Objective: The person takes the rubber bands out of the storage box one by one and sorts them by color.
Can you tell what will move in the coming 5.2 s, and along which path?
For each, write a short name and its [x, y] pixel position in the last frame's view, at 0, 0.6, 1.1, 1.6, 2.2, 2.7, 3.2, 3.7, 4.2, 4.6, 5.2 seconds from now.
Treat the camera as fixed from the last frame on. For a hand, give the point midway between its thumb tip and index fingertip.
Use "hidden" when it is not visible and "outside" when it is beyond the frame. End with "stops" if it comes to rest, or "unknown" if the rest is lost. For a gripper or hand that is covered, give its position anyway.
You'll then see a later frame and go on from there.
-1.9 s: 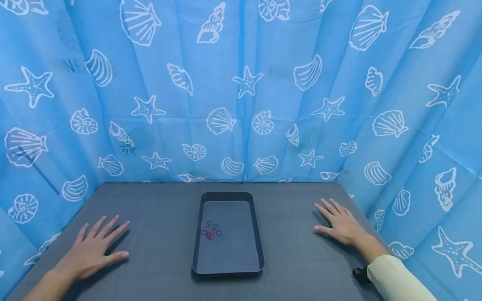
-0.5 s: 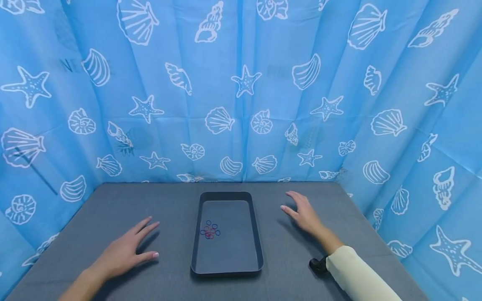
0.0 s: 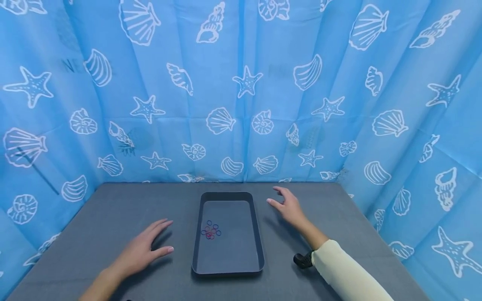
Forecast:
blue rubber band: [215, 227] [215, 227] [215, 227] [215, 227] [215, 227] [215, 227] [216, 226] [216, 227] [217, 225] [221, 219] [243, 208]
left hand: [178, 234] [192, 227] [200, 225] [204, 224] [204, 227] stops
right hand: [275, 194] [255, 186] [244, 184] [232, 193] [221, 210] [219, 220] [219, 225] [220, 226] [221, 222] [225, 217] [248, 207]

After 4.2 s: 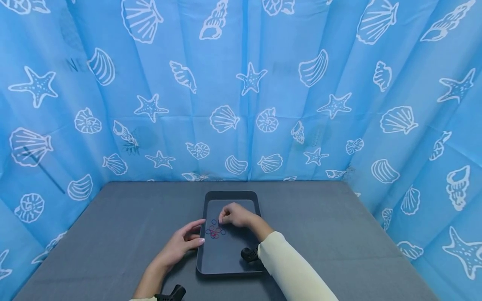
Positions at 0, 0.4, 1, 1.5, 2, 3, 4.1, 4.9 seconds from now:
blue rubber band: [221, 224] [225, 218] [247, 208] [268, 206] stops
right hand: [225, 221] [230, 216] [252, 206] [273, 205] [277, 207] [274, 203] [269, 193] [245, 194]

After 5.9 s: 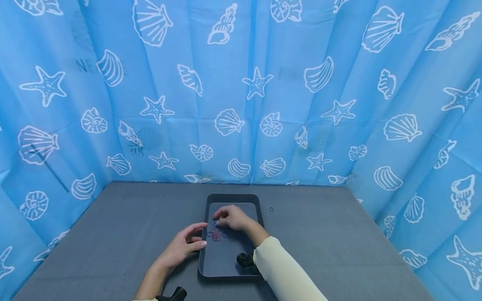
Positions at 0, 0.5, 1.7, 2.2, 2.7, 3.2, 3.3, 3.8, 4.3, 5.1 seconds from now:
blue rubber band: [215, 224] [215, 224] [218, 225] [222, 219] [235, 208] [254, 202] [258, 202] [270, 209] [275, 210] [276, 209]
right hand: [220, 220] [220, 223] [224, 224] [227, 218] [240, 206] [259, 201] [263, 201] [275, 207] [280, 208] [282, 208]

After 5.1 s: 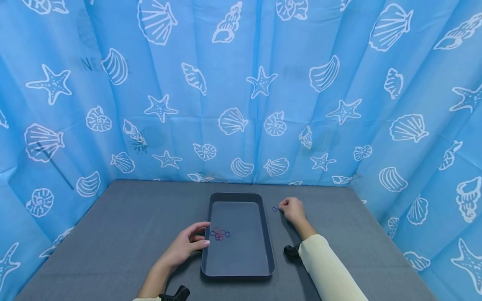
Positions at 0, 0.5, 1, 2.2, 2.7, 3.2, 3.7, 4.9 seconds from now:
right hand: [285, 208] [286, 206] [283, 200] [250, 196] [237, 211] [232, 224] [232, 232] [234, 231]

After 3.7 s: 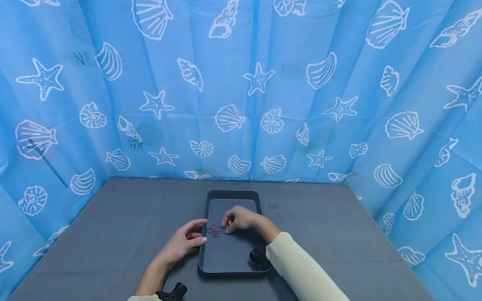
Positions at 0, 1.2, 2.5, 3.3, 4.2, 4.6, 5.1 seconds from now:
blue rubber band: [224, 231] [226, 229] [256, 202] [272, 209] stops
right hand: [229, 229] [231, 228] [261, 201] [278, 208] [278, 209] [279, 203] [269, 192]

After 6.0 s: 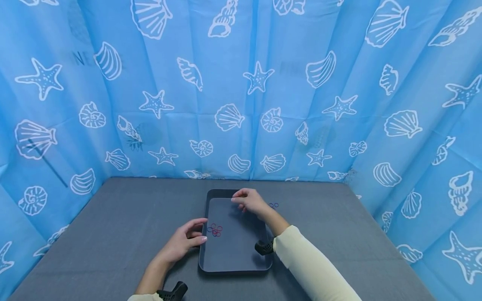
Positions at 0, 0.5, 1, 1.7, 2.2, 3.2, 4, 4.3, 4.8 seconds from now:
blue rubber band: [209, 229] [209, 229] [209, 229] [210, 229] [211, 229] [216, 221] [240, 202] [249, 201] [264, 204]
right hand: [238, 199] [224, 208] [214, 221] [213, 228] [215, 229] [221, 219] [244, 201] [254, 200] [270, 203]

